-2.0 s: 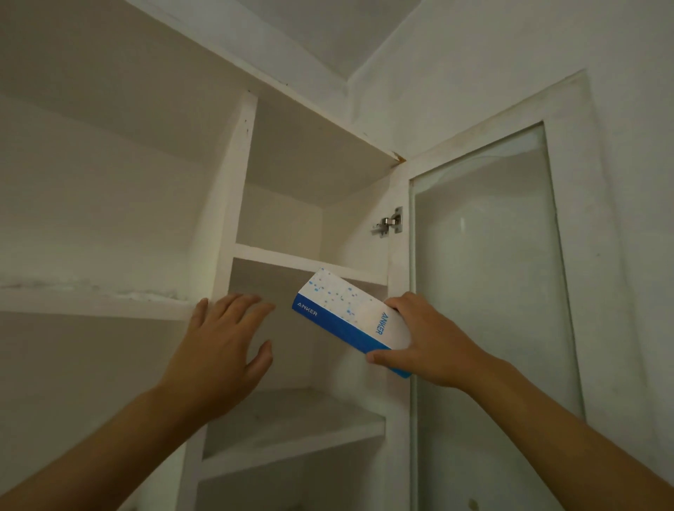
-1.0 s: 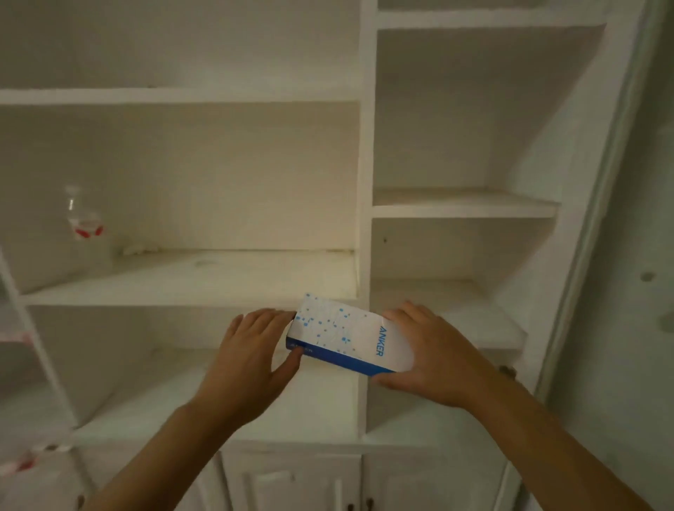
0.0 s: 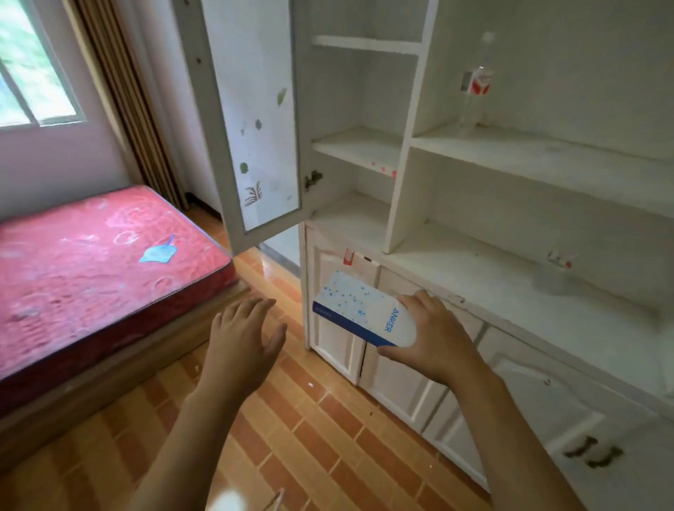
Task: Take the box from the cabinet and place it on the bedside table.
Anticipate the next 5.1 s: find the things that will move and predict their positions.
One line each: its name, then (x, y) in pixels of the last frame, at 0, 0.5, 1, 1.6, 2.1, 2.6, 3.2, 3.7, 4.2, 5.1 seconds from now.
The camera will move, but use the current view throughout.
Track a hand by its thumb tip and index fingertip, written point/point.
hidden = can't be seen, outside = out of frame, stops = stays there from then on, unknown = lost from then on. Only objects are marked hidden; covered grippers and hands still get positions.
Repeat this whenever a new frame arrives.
white and blue Anker box: (363, 310) (152, 322) outside outside outside outside outside outside outside outside
left hand: (286, 322)/(277, 303) (44, 383)/(36, 367) outside outside unknown
right hand: (374, 351)/(395, 300) (166, 356)/(180, 303) outside outside outside outside outside outside outside outside

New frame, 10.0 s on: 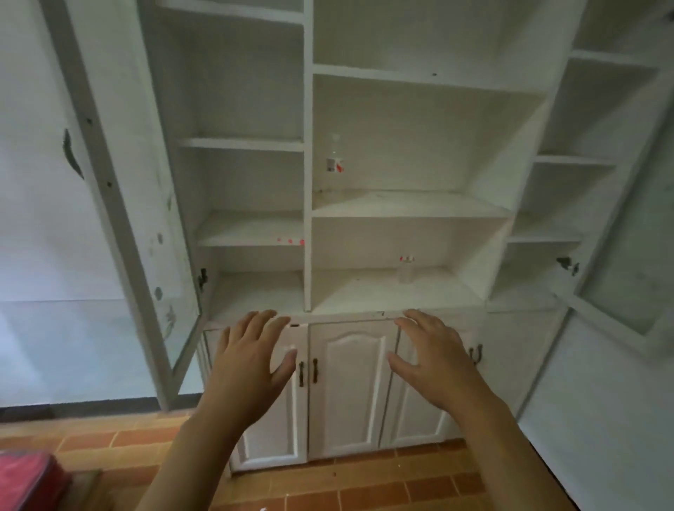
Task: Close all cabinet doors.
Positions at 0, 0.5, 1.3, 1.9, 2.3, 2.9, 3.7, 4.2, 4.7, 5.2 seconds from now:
white-framed glass cabinet door with colorful stickers: (121, 148) (121, 148) (121, 148) (40, 88) (65, 111) (175, 122) (256, 126) (253, 132) (247, 133) (246, 143)
left hand: (296, 352)/(288, 320) (195, 285)/(181, 263) (125, 251)/(99, 231) (114, 245)/(109, 223) (144, 248)/(137, 219) (225, 233)/(223, 209) (294, 209)/(292, 190) (292, 205)/(295, 185) stops
right hand: (388, 349)/(395, 315) (277, 260)/(276, 230) (146, 207)/(121, 173) (105, 195)/(95, 170) (133, 192)/(127, 170) (233, 192)/(228, 166) (307, 186)/(301, 163) (310, 182)/(307, 161) stops

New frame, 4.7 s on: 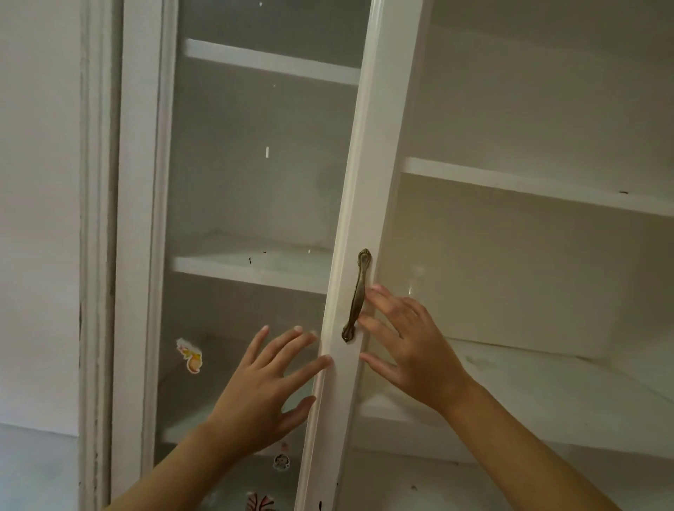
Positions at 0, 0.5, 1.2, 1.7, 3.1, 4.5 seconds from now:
white-framed glass cabinet door with colorful stickers: (250, 258) (249, 271) (262, 272) (262, 272) hidden hidden
left hand: (314, 399)/(326, 358) (316, 396)/(325, 357) (387, 502)/(395, 460) outside outside outside
right hand: (362, 348)/(362, 315) (362, 352)/(362, 317) (428, 488)/(437, 435) outside unknown

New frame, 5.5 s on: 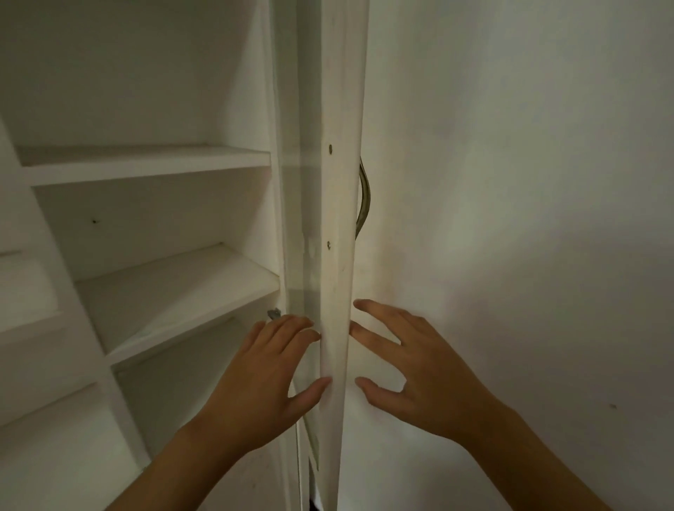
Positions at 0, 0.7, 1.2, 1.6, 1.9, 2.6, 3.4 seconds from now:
white-framed glass cabinet door: (321, 200) (230, 172) (201, 126) (187, 113) (188, 123) (186, 137) (189, 150)
left hand: (331, 375)/(321, 338) (179, 377)/(171, 331) (126, 341)/(97, 286) (91, 305)/(51, 241) (88, 308)/(59, 249) (86, 306)/(76, 255) (74, 301)/(69, 251)
right hand: (356, 377)/(349, 323) (199, 322)/(174, 259) (118, 258)/(77, 191) (85, 247)/(36, 175) (74, 242)/(27, 172) (71, 244)/(26, 173) (59, 242)/(22, 171)

